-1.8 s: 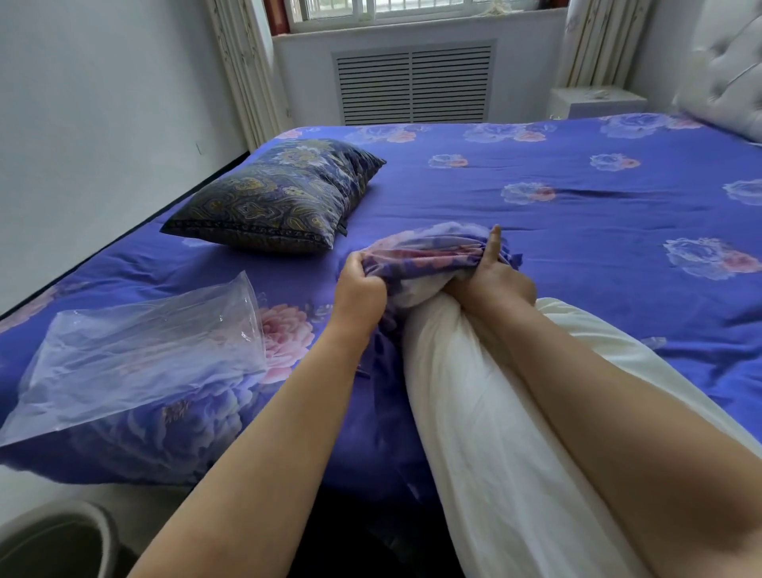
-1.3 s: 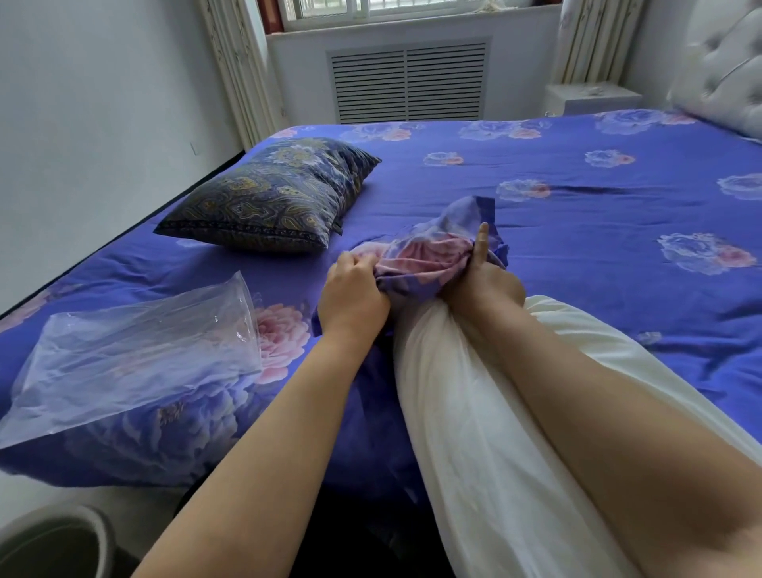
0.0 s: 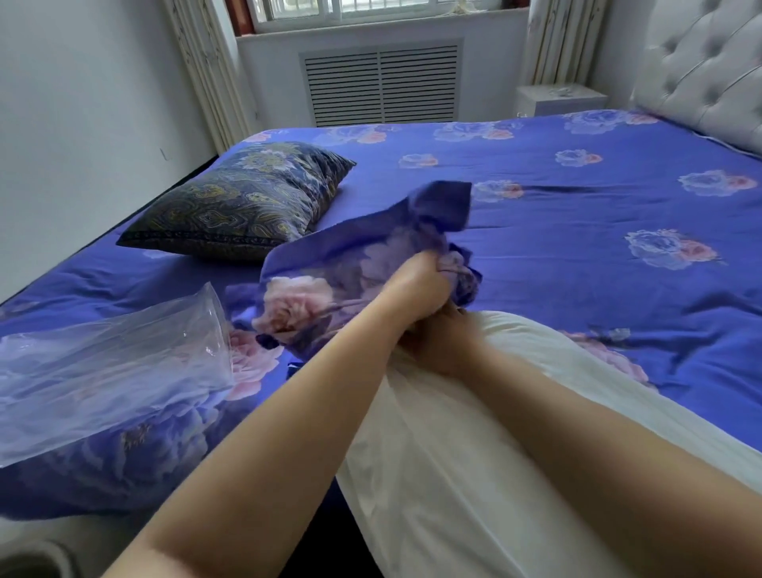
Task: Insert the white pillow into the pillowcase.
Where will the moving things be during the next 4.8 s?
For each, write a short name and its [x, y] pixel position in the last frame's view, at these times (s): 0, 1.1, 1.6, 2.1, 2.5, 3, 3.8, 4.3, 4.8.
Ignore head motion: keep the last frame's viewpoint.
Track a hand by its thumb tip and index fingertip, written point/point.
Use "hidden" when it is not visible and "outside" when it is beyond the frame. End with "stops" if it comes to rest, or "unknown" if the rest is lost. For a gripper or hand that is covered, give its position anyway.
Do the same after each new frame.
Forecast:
white pillow: [488, 453] [463, 429] [485, 432] [470, 455] [478, 469] [493, 477] [547, 343] [554, 349] [579, 350]
purple floral pillowcase: [357, 272] [363, 288] [334, 296] [357, 309] [347, 312] [359, 323] [358, 328] [355, 327] [362, 316]
left hand: [434, 274]/[439, 273] [354, 229]/[342, 253] [244, 229]/[245, 240] [293, 262]/[290, 285] [284, 225]/[281, 244] [302, 264]/[324, 284] [284, 329]/[290, 343] [295, 339]/[299, 363] [261, 278]/[271, 285]
right hand: [396, 315]/[417, 293] [469, 288]/[461, 288] [479, 284]/[507, 321] [471, 295]/[455, 287] [442, 326]/[468, 336] [452, 374]/[467, 312] [434, 301]/[435, 275] [416, 353]/[421, 350] [432, 368]/[445, 381]

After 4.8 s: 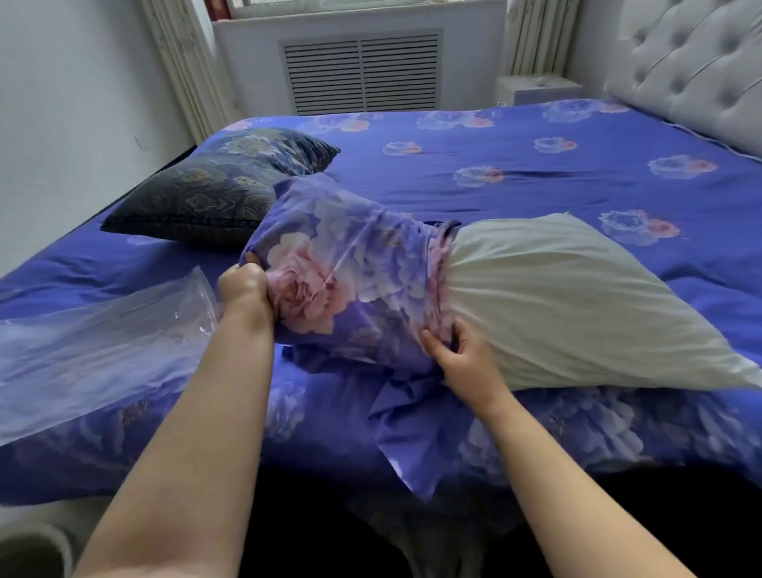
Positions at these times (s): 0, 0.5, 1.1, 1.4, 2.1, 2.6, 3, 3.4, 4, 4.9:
white pillow: [554, 304] [585, 286] [556, 303] [556, 303] [556, 303] [556, 303] [556, 303] [558, 300] [585, 301] [580, 288]
purple floral pillowcase: [355, 286] [376, 313] [382, 324] [385, 323] [395, 328] [393, 331] [389, 333] [378, 338] [386, 341] [378, 333]
left hand: [255, 253]/[265, 260] [267, 293]/[269, 325] [269, 330]/[261, 319] [302, 345]/[303, 346] [329, 349]/[320, 346] [330, 387]/[321, 355] [328, 380]/[321, 372] [305, 400]/[294, 401] [298, 399]/[293, 414] [210, 338]/[223, 349]
right hand: [422, 331]/[434, 342] [491, 295]/[504, 276] [310, 371]/[333, 379] [330, 338]/[342, 340] [359, 335]/[364, 350] [348, 320]/[365, 306] [349, 329]/[368, 304] [401, 289]/[423, 276] [479, 325]/[515, 307] [530, 307]/[539, 323]

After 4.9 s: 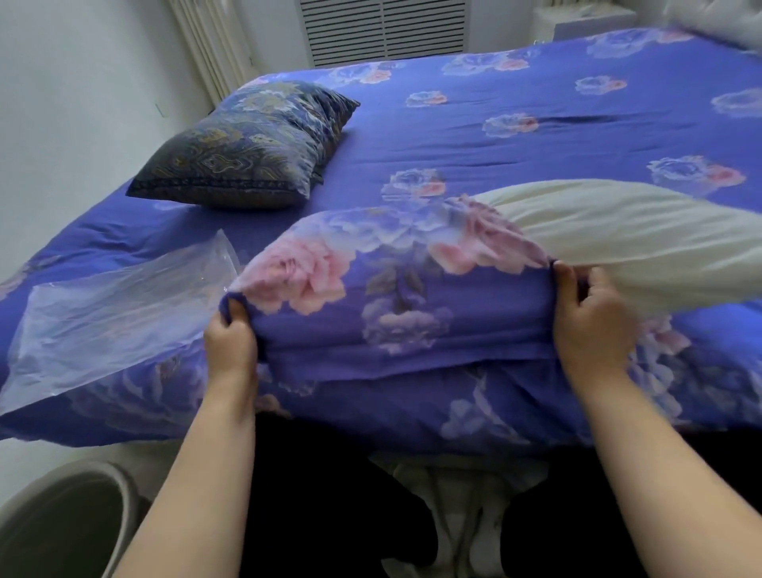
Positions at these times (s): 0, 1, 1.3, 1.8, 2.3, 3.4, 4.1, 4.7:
white pillow: [625, 238] [632, 259] [632, 264] [641, 242] [597, 234] [631, 243] [683, 31] [601, 245]
purple floral pillowcase: [399, 292] [387, 312] [393, 313] [426, 326] [403, 330] [418, 330] [343, 142] [398, 270]
left hand: [233, 297]/[247, 308] [249, 358]/[258, 360] [247, 347]/[255, 347] [370, 234]/[355, 227] [266, 234]/[268, 250] [258, 251]/[272, 271] [150, 154]/[171, 145] [303, 237]/[269, 239]
right hand: [565, 262]/[573, 280] [456, 215]/[479, 213] [492, 227]/[502, 224] [483, 251]/[513, 232] [452, 212]/[472, 222] [468, 211]/[501, 228] [481, 74]/[513, 110] [406, 217]/[459, 213]

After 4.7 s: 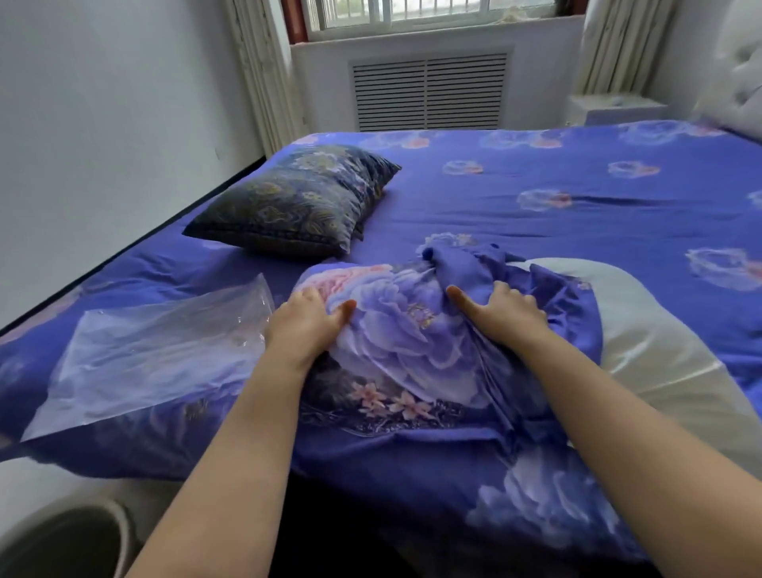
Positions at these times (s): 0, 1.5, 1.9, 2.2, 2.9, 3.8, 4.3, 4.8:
white pillow: [655, 352] [650, 359] [650, 359] [650, 359] [650, 359] [493, 390] [495, 401] [510, 460]
purple floral pillowcase: [435, 340] [436, 346] [424, 352] [426, 346] [438, 347] [431, 242] [428, 263] [463, 303]
left hand: [346, 299]/[313, 296] [401, 309]/[393, 326] [378, 291]/[373, 312] [367, 288]/[362, 310] [369, 308]/[311, 290] [458, 252]/[448, 254] [466, 297]/[476, 298] [385, 312]/[418, 324]
right hand: [449, 290]/[498, 289] [418, 322]/[421, 284] [431, 311]/[453, 306] [454, 265]/[467, 270] [490, 311]/[521, 276] [460, 313]/[451, 307] [517, 312]/[576, 255] [564, 376]/[581, 388]

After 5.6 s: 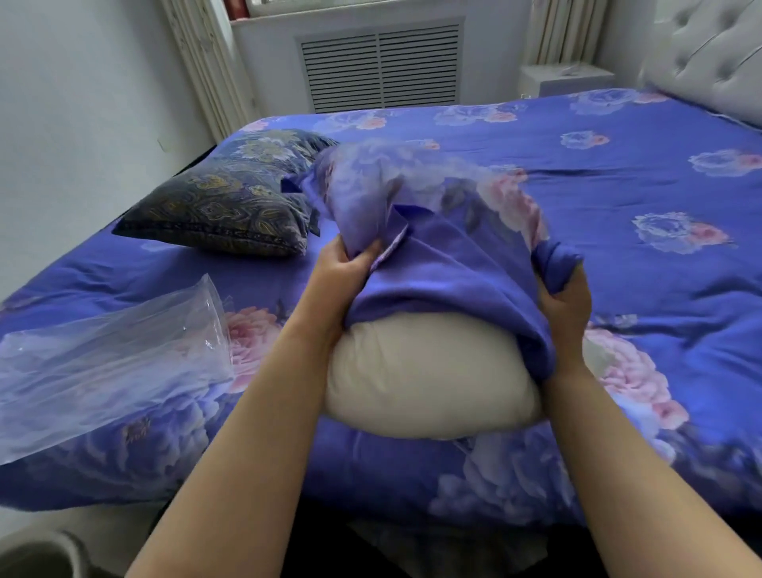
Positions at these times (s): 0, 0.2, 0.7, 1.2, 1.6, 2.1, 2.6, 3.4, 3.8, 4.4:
white pillow: [429, 372] [413, 343] [422, 359] [408, 390] [418, 384] hidden hidden hidden hidden hidden
purple floral pillowcase: [435, 238] [426, 195] [419, 250] [427, 278] [425, 282] [424, 295] [410, 296] [415, 300] stops
left hand: [383, 243]/[383, 240] [341, 224]/[339, 219] [324, 296]/[322, 308] [351, 334]/[337, 367] [313, 371]/[308, 350] [306, 376]/[296, 395] [275, 399]/[270, 389] [273, 422]/[290, 397] [277, 395]/[284, 371] [423, 397]/[397, 324]
right hand: [530, 256]/[546, 271] [495, 251]/[531, 252] [533, 284]/[517, 312] [553, 343]/[557, 370] [572, 344]/[567, 334] [544, 359]/[559, 352] [551, 377]/[548, 351] [573, 402]/[561, 374] [573, 399]/[582, 380] [468, 331]/[518, 322]

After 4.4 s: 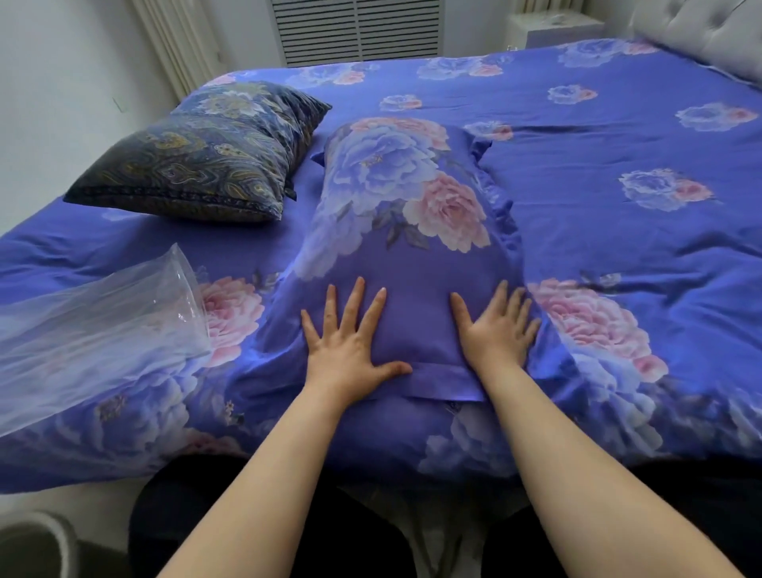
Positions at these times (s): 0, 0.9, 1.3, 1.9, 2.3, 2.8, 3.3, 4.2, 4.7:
white pillow: hidden [465, 322] [387, 398] [303, 254] [297, 284] [345, 242] [355, 319] [355, 338] [341, 364]
purple floral pillowcase: [405, 262] [433, 230] [401, 245] [259, 200] [232, 167] [285, 153] [340, 192] [344, 200] [335, 207]
left hand: [410, 363]/[381, 289] [406, 326]/[409, 315] [331, 400]/[303, 357] [287, 307]/[258, 267] [264, 321]/[216, 265] [279, 307]/[277, 252] [264, 370]/[249, 301] [283, 242]/[277, 230] [294, 263]/[287, 269]
right hand: [455, 294]/[505, 284] [505, 191]/[501, 203] [437, 257]/[446, 248] [385, 290]/[392, 296] [341, 309]/[348, 342] [404, 260]/[400, 283] [459, 312]/[478, 317] [346, 298]/[343, 277] [327, 262]/[330, 237]

